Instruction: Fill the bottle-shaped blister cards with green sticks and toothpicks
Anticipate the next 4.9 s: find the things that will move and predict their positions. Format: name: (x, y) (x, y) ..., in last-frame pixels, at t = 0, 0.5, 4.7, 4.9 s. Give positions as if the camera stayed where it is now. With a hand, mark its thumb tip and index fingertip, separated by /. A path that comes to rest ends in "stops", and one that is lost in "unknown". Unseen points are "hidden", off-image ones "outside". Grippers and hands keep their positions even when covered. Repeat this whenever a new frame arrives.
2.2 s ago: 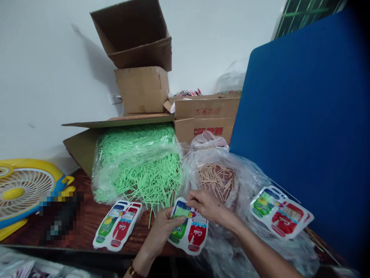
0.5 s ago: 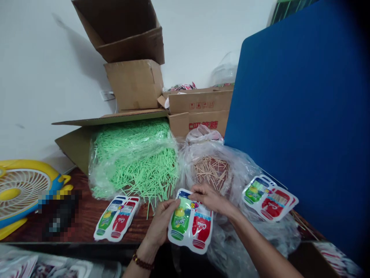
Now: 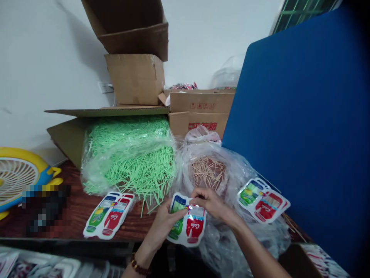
bottle-shaped green and red blister card: (187, 221) (185, 234) (178, 224) (178, 227)
bunch of tan toothpicks: hidden hidden (216, 166) (206, 176)
left hand: (187, 210)/(185, 205) (192, 220)/(188, 221) (182, 217)/(182, 221) (181, 217)/(182, 221)
right hand: (191, 202)/(193, 205) (189, 212)/(191, 214) (212, 166)/(209, 169) (205, 176)/(203, 178)

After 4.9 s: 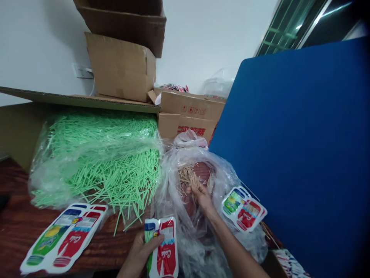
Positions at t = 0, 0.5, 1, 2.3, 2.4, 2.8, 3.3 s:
bottle-shaped green and red blister card: (161, 249) (162, 251) (161, 253) (161, 257) (161, 258) (162, 258) (163, 255)
bunch of tan toothpicks: (194, 184) (194, 190) (193, 197) (201, 207) stops
right hand: (193, 185)/(190, 185) (190, 195)/(188, 198) (189, 200)/(188, 202) (198, 206)/(192, 207) stops

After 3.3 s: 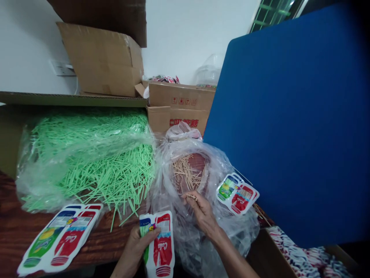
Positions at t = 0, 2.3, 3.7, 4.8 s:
bottle-shaped green and red blister card: (157, 245) (183, 247) (180, 226) (174, 229)
bunch of tan toothpicks: (191, 197) (214, 195) (191, 230) (184, 235)
left hand: (160, 230)/(160, 235) (188, 237)/(179, 235) unknown
right hand: (188, 198)/(182, 199) (216, 192)/(211, 190) (189, 220)/(181, 205) (181, 226)/(179, 224)

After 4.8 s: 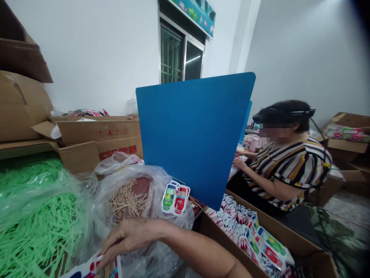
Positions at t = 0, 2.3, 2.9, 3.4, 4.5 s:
bottle-shaped green and red blister card: (95, 271) (123, 245) (157, 201) (173, 201) (150, 215)
right hand: (103, 262)/(103, 262) (127, 248)/(125, 244) (164, 196)/(164, 198) (180, 192)/(188, 185) (95, 265)/(88, 268)

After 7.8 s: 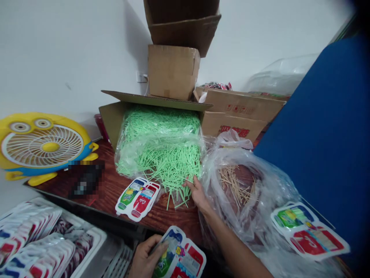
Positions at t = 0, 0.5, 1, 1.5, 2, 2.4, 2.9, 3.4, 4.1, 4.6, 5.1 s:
bottle-shaped green and red blister card: (179, 257) (177, 258) (182, 249) (205, 249) (212, 241) (221, 236) (225, 237) (220, 223) (218, 225) (217, 224) (221, 236)
bunch of green sticks: (190, 181) (193, 184) (200, 185) (221, 205) (219, 206) (210, 214) hidden hidden hidden hidden hidden
left hand: (169, 241)/(170, 248) (169, 241)/(170, 248) (174, 233)/(174, 240) (194, 224)/(195, 232) (200, 219)/(199, 223) (204, 212)/(204, 213) (210, 211)/(208, 212) (214, 216)/(213, 209) (214, 219)/(213, 214) (214, 220)/(212, 217) (227, 224)/(218, 211)
right hand: (187, 181)/(185, 179) (191, 178)/(188, 182) (199, 181)/(197, 181) (224, 200)/(221, 198) (227, 200)/(218, 191) (230, 205)/(214, 195) (232, 207)/(220, 205) (225, 201)/(219, 203) (220, 208)/(220, 211) (220, 210)/(220, 211) (226, 216)/(226, 217)

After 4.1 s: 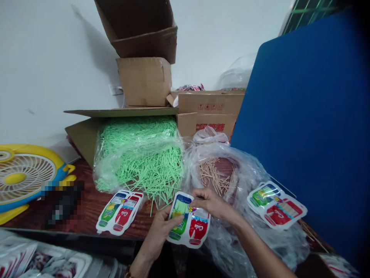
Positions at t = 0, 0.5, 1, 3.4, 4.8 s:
bottle-shaped green and red blister card: (189, 220) (190, 219) (192, 230) (187, 233) (188, 240)
bunch of tan toothpicks: hidden hidden hidden (217, 170) (215, 184)
left hand: (184, 216)/(186, 211) (185, 217)/(186, 215) (197, 217)/(192, 207) (190, 220)/(189, 226) (193, 224)/(191, 230)
right hand: (190, 204)/(191, 206) (193, 206)/(193, 207) (195, 210)/(198, 211) (214, 170)/(215, 169) (212, 188)/(210, 190)

